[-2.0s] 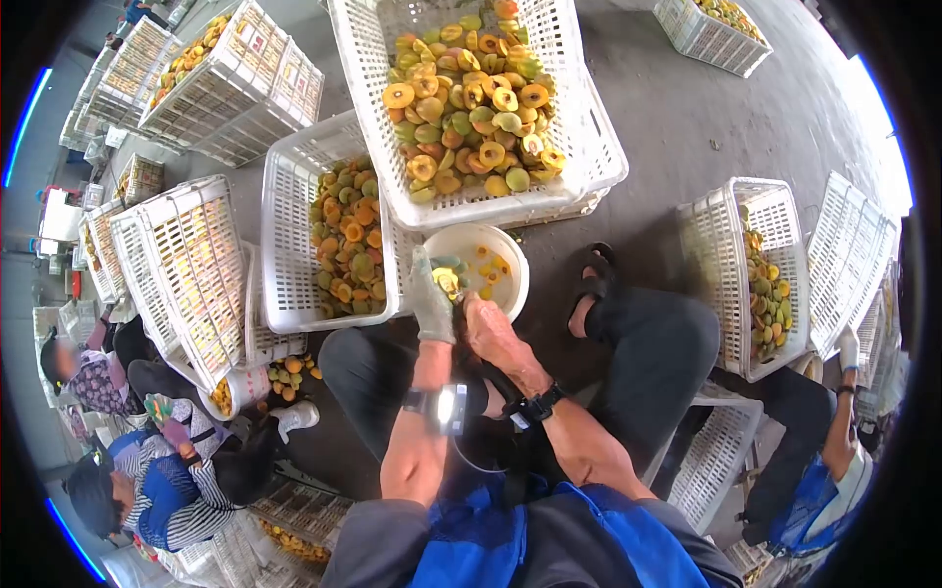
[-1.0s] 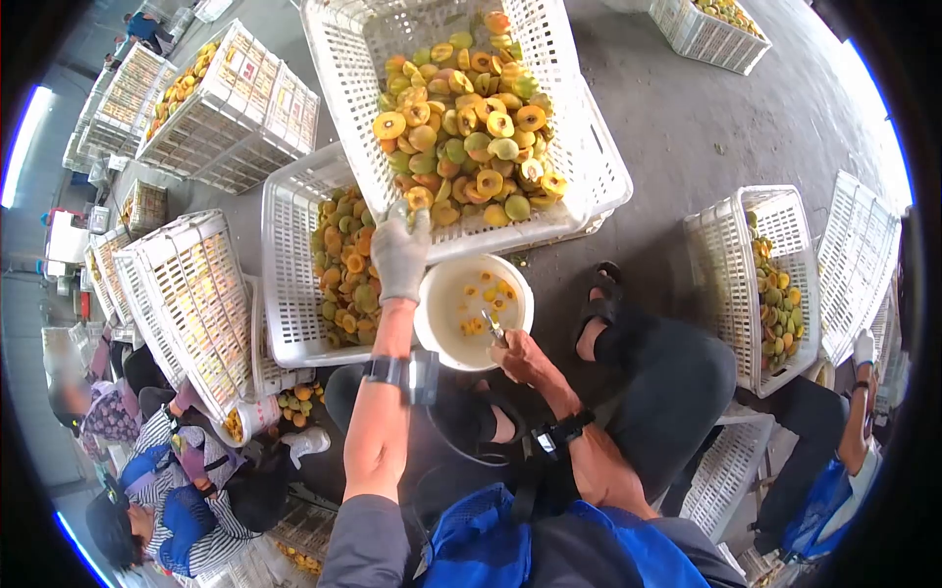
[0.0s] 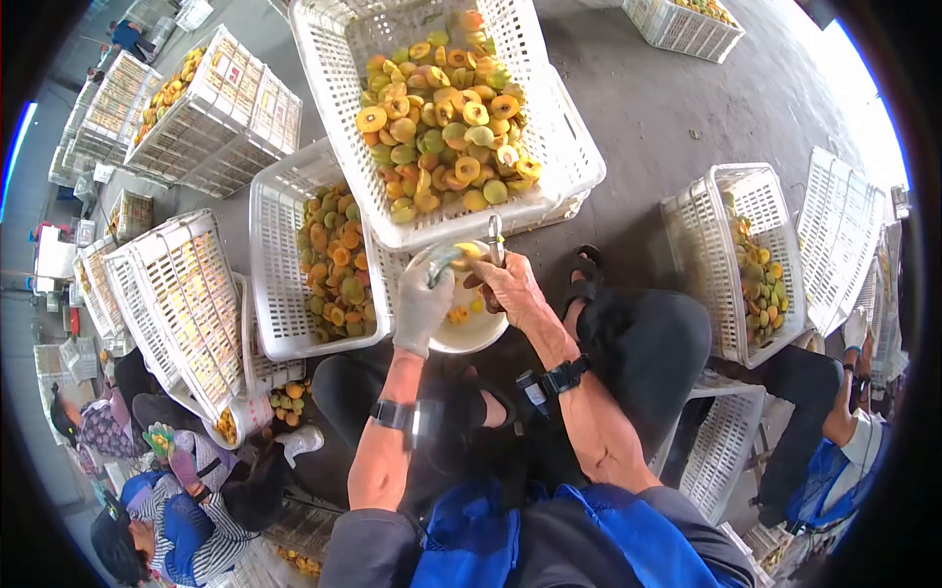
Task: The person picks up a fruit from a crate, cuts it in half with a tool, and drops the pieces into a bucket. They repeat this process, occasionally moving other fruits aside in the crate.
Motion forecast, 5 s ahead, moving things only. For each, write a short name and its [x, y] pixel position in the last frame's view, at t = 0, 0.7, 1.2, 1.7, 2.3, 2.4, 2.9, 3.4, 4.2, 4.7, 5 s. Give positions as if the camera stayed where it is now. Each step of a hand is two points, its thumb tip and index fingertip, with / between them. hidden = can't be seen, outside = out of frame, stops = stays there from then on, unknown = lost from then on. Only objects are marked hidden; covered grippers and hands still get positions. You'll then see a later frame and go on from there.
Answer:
metal pitting tool: [496, 241] [492, 284] [468, 321] [459, 331] [477, 311] [481, 306] [508, 252] [465, 280] [455, 319] [473, 312] [486, 297]
orange peach half: [467, 253] [464, 301] [449, 307] [450, 311] hidden hidden hidden hidden hidden hidden hidden
yellow peach half: hidden hidden hidden hidden hidden hidden [449, 218] [446, 296] [447, 302] [366, 281] hidden
left hand: [446, 270]/[451, 248] [436, 271]/[460, 268] [414, 283]/[444, 288] [434, 276]/[455, 299] [368, 227]/[360, 224] [414, 197]/[398, 195] [447, 226]/[443, 209] [425, 273]/[439, 268] [431, 269]/[456, 285] [352, 257]/[361, 259] [421, 202]/[406, 189]
right hand: [475, 261]/[473, 276] [477, 301]/[482, 304] [481, 333]/[487, 328] [452, 356]/[458, 357] [476, 332]/[485, 338] [479, 325]/[491, 335] [491, 269]/[493, 283] [455, 307]/[459, 311] [452, 342]/[459, 342] [472, 336]/[474, 343] [481, 317]/[492, 329]

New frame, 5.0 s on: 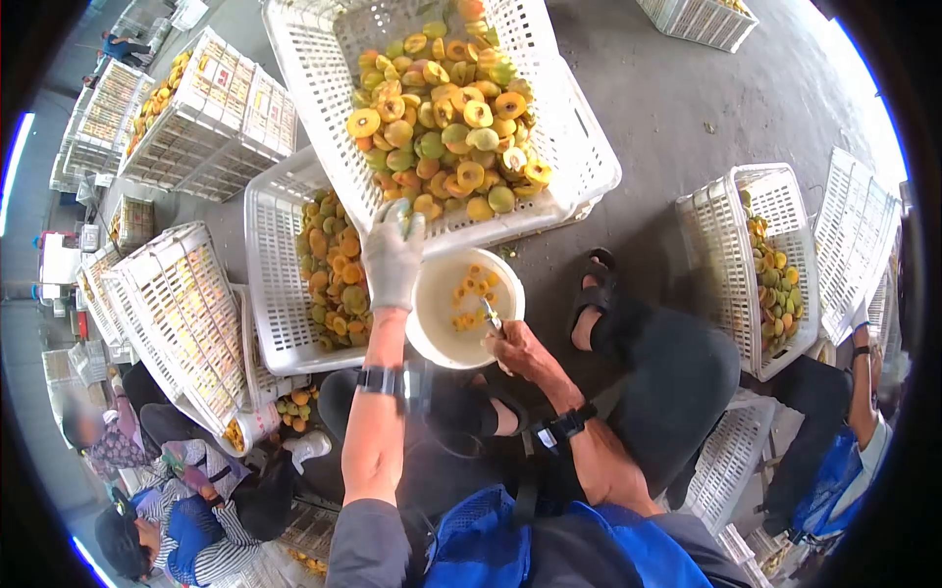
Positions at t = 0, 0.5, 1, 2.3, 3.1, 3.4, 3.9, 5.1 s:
metal pitting tool: [492, 318] [505, 306] [496, 278] [470, 336] [471, 339] [469, 351] [466, 354] [497, 233]
yellow peach half: hidden hidden [465, 295] [452, 322] [457, 324] [460, 327] [462, 329] hidden
left hand: [419, 218]/[401, 202] [431, 212]/[419, 200] [434, 281]/[443, 270] [424, 292]/[453, 300] [430, 298]/[456, 302] [448, 292]/[469, 310] [448, 289]/[463, 313] [411, 68]/[391, 63]
right hand: [486, 340]/[498, 351] [497, 326]/[506, 341] [478, 306]/[476, 300] [479, 349]/[485, 346] [476, 351]/[482, 349] [464, 376]/[465, 382] [462, 384]/[472, 387] [485, 244]/[491, 233]

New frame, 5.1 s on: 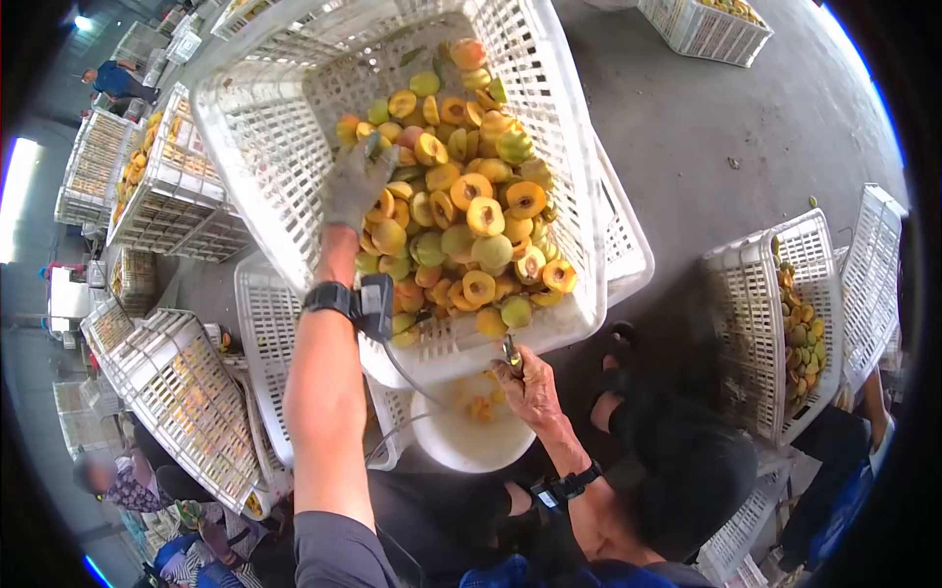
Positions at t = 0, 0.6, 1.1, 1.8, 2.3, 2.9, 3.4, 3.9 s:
metal pitting tool: [511, 354] [517, 350] [514, 396] [485, 487] [466, 491] [464, 511] [495, 467] [515, 444]
orange peach half: hidden hidden hidden [459, 473] [436, 480] [447, 490] hidden hidden
left hand: [396, 151]/[373, 138] [434, 258]/[399, 229] [496, 429]/[490, 373] [425, 467]/[437, 451] [389, 468]/[431, 456] [417, 459]/[453, 473] [360, 422]/[337, 398] [399, 366]/[400, 347]
right hand: [497, 368]/[504, 354] [503, 369]/[506, 357] [500, 427]/[497, 422] [464, 498]/[473, 491] [480, 509]/[485, 495] [463, 531]/[472, 535] [495, 489]/[503, 494] [501, 465]/[506, 471]

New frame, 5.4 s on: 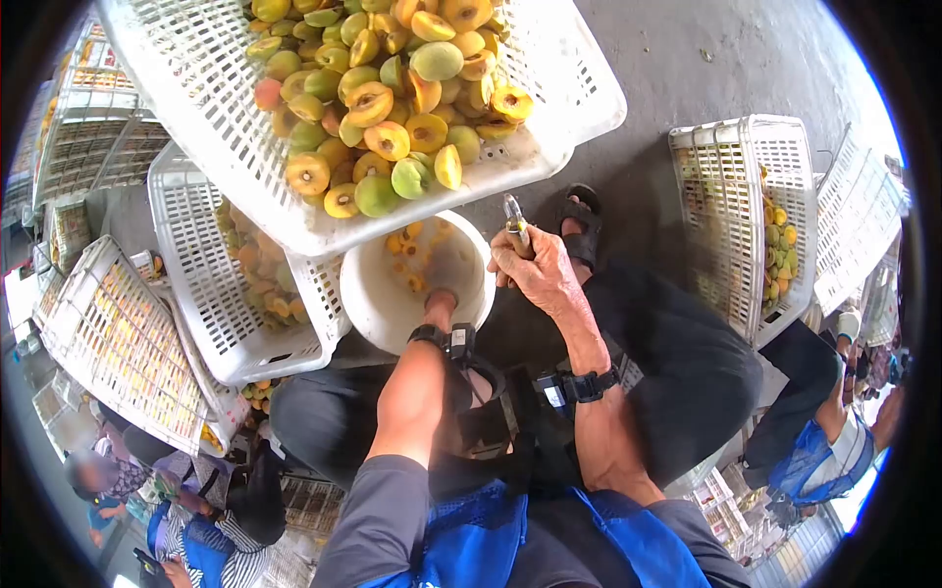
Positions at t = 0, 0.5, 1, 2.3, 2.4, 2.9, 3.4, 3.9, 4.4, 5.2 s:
metal pitting tool: [517, 228] [471, 271] [453, 336] [421, 385] [428, 372] [454, 329] [483, 310] [484, 279] [439, 323] [424, 366]
yellow-orange peach half: hidden [457, 284] [426, 323] [412, 353] [388, 335] hidden hidden hidden hidden hidden
green peach half: [411, 178] [411, 178] [411, 178] [411, 178] [411, 178] [411, 178] [409, 171] [422, 283] [408, 295] [408, 318]
left hand: [466, 259]/[454, 250] [455, 304]/[451, 265] [380, 308]/[416, 293] [387, 300]/[420, 333] [351, 292]/[394, 310] [252, 299]/[237, 279] [430, 207]/[396, 152] [394, 298]/[397, 262] [362, 288]/[396, 283] [390, 294]/[412, 311]
right hand: [498, 250]/[497, 254] [461, 298]/[478, 301] [440, 359]/[455, 353] [420, 417]/[430, 423] [425, 399]/[433, 406] [452, 362]/[455, 367] [470, 338]/[474, 347] [448, 312]/[439, 314] [454, 342]/[460, 333] [422, 400]/[431, 404]

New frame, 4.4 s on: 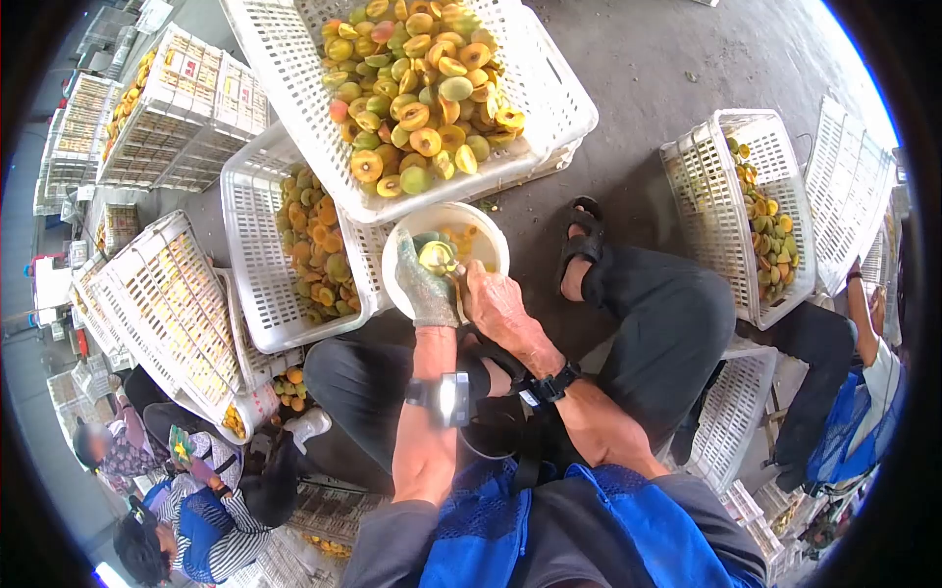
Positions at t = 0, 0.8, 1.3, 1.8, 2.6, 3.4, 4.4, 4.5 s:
metal pitting tool: [458, 269] [445, 301] [457, 298] [476, 270] [458, 230] [439, 278] [510, 229] [521, 216]
green peach half: [436, 259] [435, 276] [383, 276] hidden hidden hidden hidden hidden
round green peach half: [415, 181] [415, 181] [415, 181] [415, 181] [404, 199] [433, 254] hidden hidden
left hand: [402, 237]/[427, 236] [422, 240]/[437, 257] [352, 249]/[381, 257] [412, 182]/[394, 167] [380, 180]/[399, 180] [416, 217]/[444, 234] [479, 154]/[464, 143] [472, 169]/[465, 157]
right hand: [469, 285]/[474, 279] [441, 330]/[449, 335] [458, 328]/[458, 331] [470, 293]/[485, 306] [468, 252]/[472, 247] [439, 303]/[444, 310] [499, 258]/[502, 267] [504, 241]/[502, 252]

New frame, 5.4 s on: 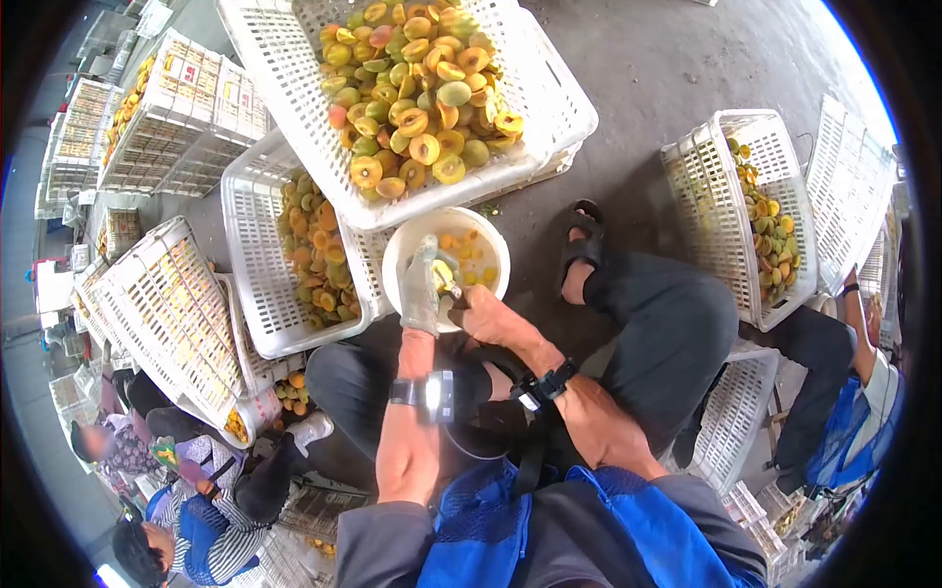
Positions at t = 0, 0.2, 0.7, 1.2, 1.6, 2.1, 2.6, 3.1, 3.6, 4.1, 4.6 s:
metal pitting tool: [453, 293] [451, 299] [464, 296] [483, 273] [501, 265] [510, 213] [488, 248] [468, 289] [456, 308] [473, 277] [487, 259]
yellow-green peach half: [442, 273] [434, 279] [398, 271] [335, 260] hidden hidden hidden hidden hidden hidden hidden
orange peach half: hidden hidden [417, 162] [417, 162] [417, 162] [449, 162] [461, 263] [453, 271] [438, 283] hidden hidden
orange peach half: hidden hidden hidden hidden hidden hidden hidden [390, 189] [390, 189] [390, 189] [406, 164]
left hand: [430, 240]/[446, 257] [431, 240]/[446, 259] [380, 239]/[401, 253] [320, 235]/[324, 241] [446, 158]/[413, 152] [451, 188]/[435, 161] [433, 234]/[454, 230] [418, 247]/[450, 253] [418, 245]/[439, 264] [363, 206]/[354, 199] [411, 158]/[409, 144]
right hand: [451, 305]/[458, 305] [446, 326]/[450, 330] [467, 333]/[465, 330] [485, 296]/[490, 296] [494, 281]/[501, 284] [495, 234]/[495, 250] [472, 268]/[475, 271] [478, 306]/[486, 300] [456, 335]/[462, 336] [476, 306]/[481, 316] [480, 281]/[491, 290]

